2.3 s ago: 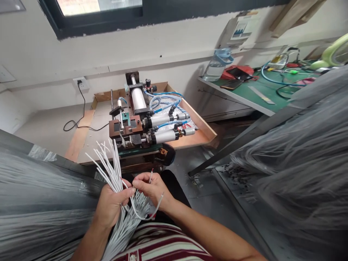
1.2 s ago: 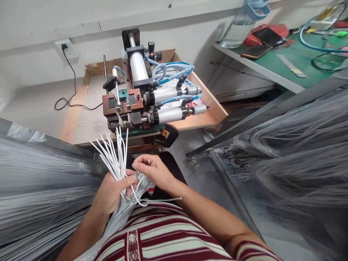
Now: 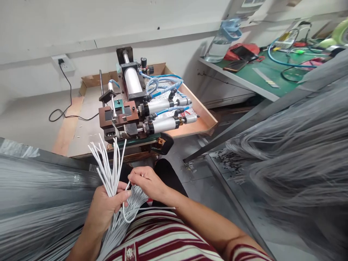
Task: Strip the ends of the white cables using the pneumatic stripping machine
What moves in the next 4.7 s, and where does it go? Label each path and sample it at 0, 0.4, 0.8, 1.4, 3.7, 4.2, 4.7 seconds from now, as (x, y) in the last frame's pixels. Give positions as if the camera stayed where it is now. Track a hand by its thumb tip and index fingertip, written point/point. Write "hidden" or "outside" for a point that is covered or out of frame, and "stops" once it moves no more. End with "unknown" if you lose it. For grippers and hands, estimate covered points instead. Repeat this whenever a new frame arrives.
bundle of white cables: (117, 203) (112, 211) (111, 206) (95, 204) (84, 152) (94, 167) (99, 175)
left hand: (129, 190)/(128, 188) (123, 195)/(122, 200) (123, 185)/(122, 184) (100, 176)/(97, 175) (94, 144)/(89, 147) (91, 147)/(91, 151) (102, 156)/(104, 155)
right hand: (130, 177)/(133, 187) (143, 156)/(142, 166) (132, 155)/(114, 160) (118, 192)/(115, 195) (119, 136)/(115, 143) (127, 170)/(129, 179) (151, 144)/(148, 148)

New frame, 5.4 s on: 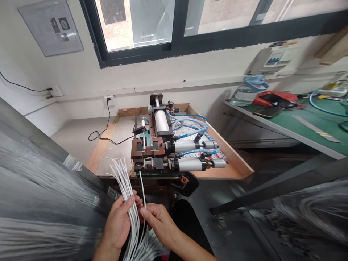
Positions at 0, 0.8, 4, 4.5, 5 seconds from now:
bundle of white cables: (132, 210) (125, 184) (130, 189) stops
right hand: (142, 209)/(142, 226) (149, 170)/(142, 184) (148, 170)/(145, 176) (149, 164)/(146, 170) (143, 175)/(140, 181)

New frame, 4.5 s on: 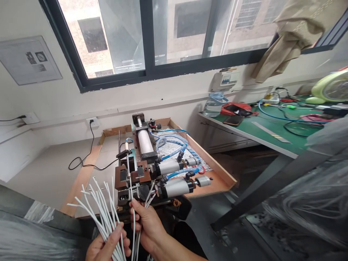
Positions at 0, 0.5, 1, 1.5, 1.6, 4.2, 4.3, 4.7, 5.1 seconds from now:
bundle of white cables: (113, 233) (115, 237) (113, 237) (114, 243) (115, 243) (122, 237) stops
right hand: (133, 198)/(131, 205) (126, 216)/(124, 223) (132, 206)/(129, 215) (132, 213)/(130, 221) (133, 210)/(132, 216) (127, 224)/(126, 230) (128, 222)/(127, 228) (134, 204)/(133, 209) (133, 206)/(133, 211)

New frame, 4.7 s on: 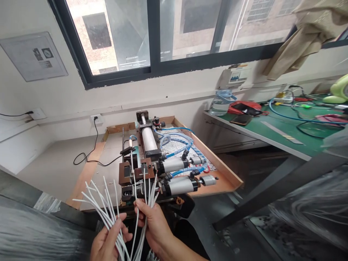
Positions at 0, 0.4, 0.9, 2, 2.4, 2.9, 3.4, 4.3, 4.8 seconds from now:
bundle of white cables: (125, 232) (126, 230) (130, 233) (132, 234) (133, 235) (131, 235) (135, 237) (145, 235) (146, 233)
left hand: (118, 219)/(123, 216) (122, 220)/(126, 217) (128, 223)/(128, 220) (127, 225)/(129, 219) (123, 221)/(124, 219) (128, 221)/(130, 221) (125, 222)/(128, 220) (116, 218)/(123, 218) (119, 221)/(123, 219)
right hand: (137, 200)/(137, 205) (137, 202)/(136, 206) (130, 215)/(126, 221) (130, 221)/(130, 220) (138, 201)/(137, 205) (132, 206)/(129, 211) (136, 203)/(136, 209) (138, 212)/(138, 219) (138, 209)/(139, 215)

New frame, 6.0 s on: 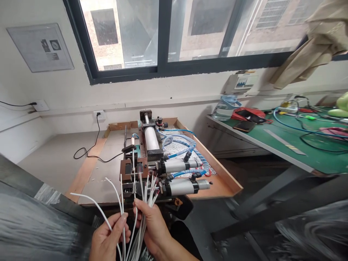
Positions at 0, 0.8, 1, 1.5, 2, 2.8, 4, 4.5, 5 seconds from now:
bundle of white cables: (141, 226) (143, 222) (140, 223) (144, 222) (148, 232) (150, 221) (150, 222) (147, 214) (144, 219)
left hand: (125, 218)/(128, 217) (125, 217)/(128, 219) (128, 217)/(129, 221) (123, 216)/(125, 215) (115, 211)/(120, 204) (105, 210)/(110, 206) unknown
right hand: (137, 198)/(136, 205) (137, 196)/(135, 201) (134, 201)/(130, 207) (137, 202)/(137, 207) (135, 227)/(136, 232) (141, 204)/(138, 208) (140, 211)/(136, 214) (136, 202)/(137, 206) (136, 203)/(136, 206)

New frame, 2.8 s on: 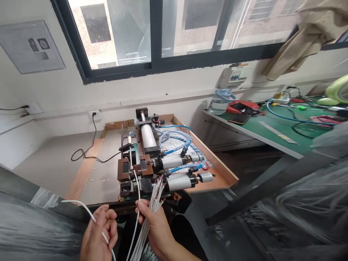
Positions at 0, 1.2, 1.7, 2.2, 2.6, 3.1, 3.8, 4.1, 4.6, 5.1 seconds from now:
bundle of white cables: (149, 217) (149, 219) (146, 211) (143, 216) outside outside outside outside outside outside
right hand: (140, 202)/(137, 205) (138, 209)/(135, 212) (135, 200)/(136, 204) (134, 201)/(135, 204) (135, 260)/outside outside outside outside outside (148, 254)/outside

